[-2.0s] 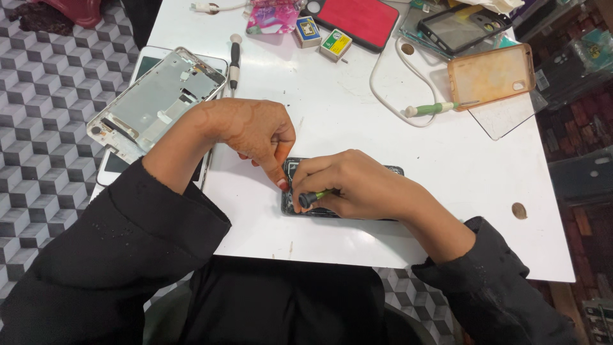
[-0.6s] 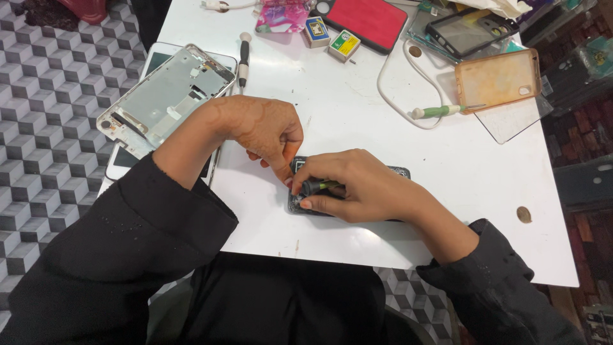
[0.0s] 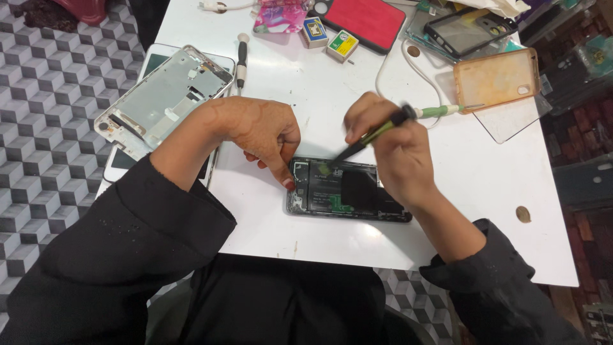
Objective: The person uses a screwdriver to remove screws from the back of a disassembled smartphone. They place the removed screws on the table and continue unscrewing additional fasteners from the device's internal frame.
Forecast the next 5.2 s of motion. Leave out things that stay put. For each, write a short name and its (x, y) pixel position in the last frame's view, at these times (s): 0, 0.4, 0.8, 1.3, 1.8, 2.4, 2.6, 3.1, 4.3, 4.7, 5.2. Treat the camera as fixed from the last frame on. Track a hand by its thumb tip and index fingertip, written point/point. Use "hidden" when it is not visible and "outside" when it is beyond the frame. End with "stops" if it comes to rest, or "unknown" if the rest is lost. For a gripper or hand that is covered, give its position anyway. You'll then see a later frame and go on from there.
black and green precision screwdriver: (370, 137) (337, 160) (336, 161) (336, 161) (337, 163) (337, 171) (337, 168) (324, 238) (309, 267) stops
left hand: (287, 191)/(271, 169) (286, 191)/(269, 169) (287, 192)/(271, 169) (286, 191)/(269, 170) (287, 192)/(269, 170) (297, 150)/(286, 144) (295, 64)/(274, 63) (284, 84)/(284, 81) (268, 83)/(268, 78) (283, 100)/(282, 96) (287, 103)/(289, 98)
right hand: (388, 133)/(352, 140) (347, 146)/(332, 158) (345, 150)/(331, 159) (344, 152)/(331, 160) (342, 161)/(330, 166) (335, 177)/(330, 174) (326, 191)/(327, 137) (337, 246)/(313, 232) (305, 253)/(305, 291) (310, 248)/(307, 292) (309, 247)/(305, 287)

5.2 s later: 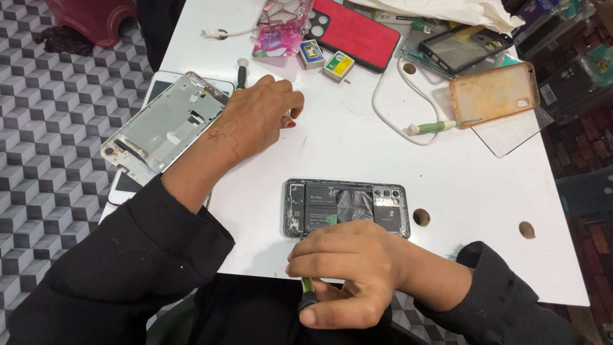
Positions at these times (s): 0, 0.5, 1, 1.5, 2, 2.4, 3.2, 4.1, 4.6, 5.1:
black and green precision screwdriver: (307, 285) (298, 271) (314, 208) (318, 202) (307, 211) (311, 208) (314, 209) (320, 212) (319, 206) (317, 204)
left hand: (288, 123)/(290, 119) (279, 108)/(294, 98) (308, 101)/(310, 102) (312, 177)/(316, 171) (310, 180)/(311, 171) (306, 186)/(308, 177) (308, 187)/(307, 177) (286, 218)/(284, 208) (287, 217)/(286, 208) (291, 224)/(284, 215)
right hand: (309, 266)/(301, 307) (294, 292)/(290, 276) (322, 209)/(318, 200) (331, 206)/(334, 188) (310, 224)/(308, 198) (305, 234)/(318, 194) (302, 238)/(322, 184) (310, 238)/(342, 193) (321, 216)/(336, 184) (318, 213)/(337, 183)

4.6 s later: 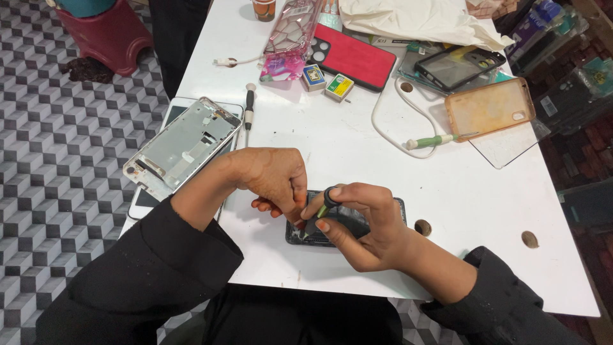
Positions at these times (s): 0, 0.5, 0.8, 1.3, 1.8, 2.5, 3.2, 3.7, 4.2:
black and green precision screwdriver: (320, 213) (318, 211) (317, 211) (314, 209) (315, 209) (322, 209) (362, 173) (367, 176) (367, 179)
left hand: (293, 226)/(291, 218) (296, 233)/(289, 224) (300, 234)/(289, 224) (297, 236)/(293, 227) (294, 241)/(287, 232) (292, 241)/(289, 233) (336, 157)/(336, 164) (337, 167)/(334, 170) (335, 173)/(333, 171)
right hand: (322, 222)/(334, 192) (320, 220)/(336, 191) (316, 222)/(333, 190) (313, 223)/(329, 186) (314, 224)/(330, 186) (320, 222)/(341, 184) (342, 179)/(367, 132) (338, 170)/(347, 161) (340, 171)/(343, 166)

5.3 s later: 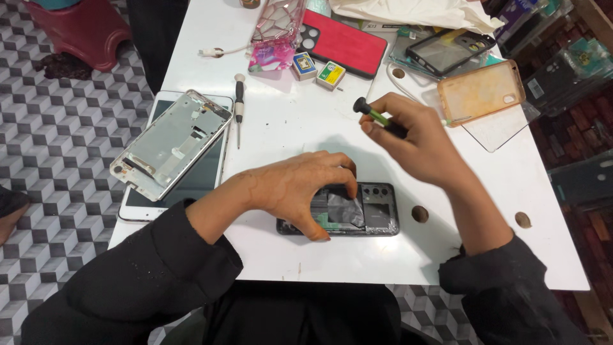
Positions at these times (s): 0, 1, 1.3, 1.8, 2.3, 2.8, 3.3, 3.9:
black and green precision screwdriver: (386, 122) (384, 168) (380, 171) (376, 171) (377, 163) (386, 138) (381, 141) (377, 158)
left hand: (322, 238)/(348, 197) (338, 227)/(342, 187) (338, 207)/(329, 182) (333, 209)/(330, 178) (334, 207)/(329, 178) (332, 207)/(327, 179) (333, 206)/(327, 178) (299, 118)/(295, 116)
right hand: (365, 127)/(369, 125) (371, 185)/(368, 179) (365, 188)/(363, 184) (363, 185)/(356, 181) (362, 172)/(360, 170) (392, 137)/(411, 102) (386, 140)/(403, 103) (381, 160)/(400, 131)

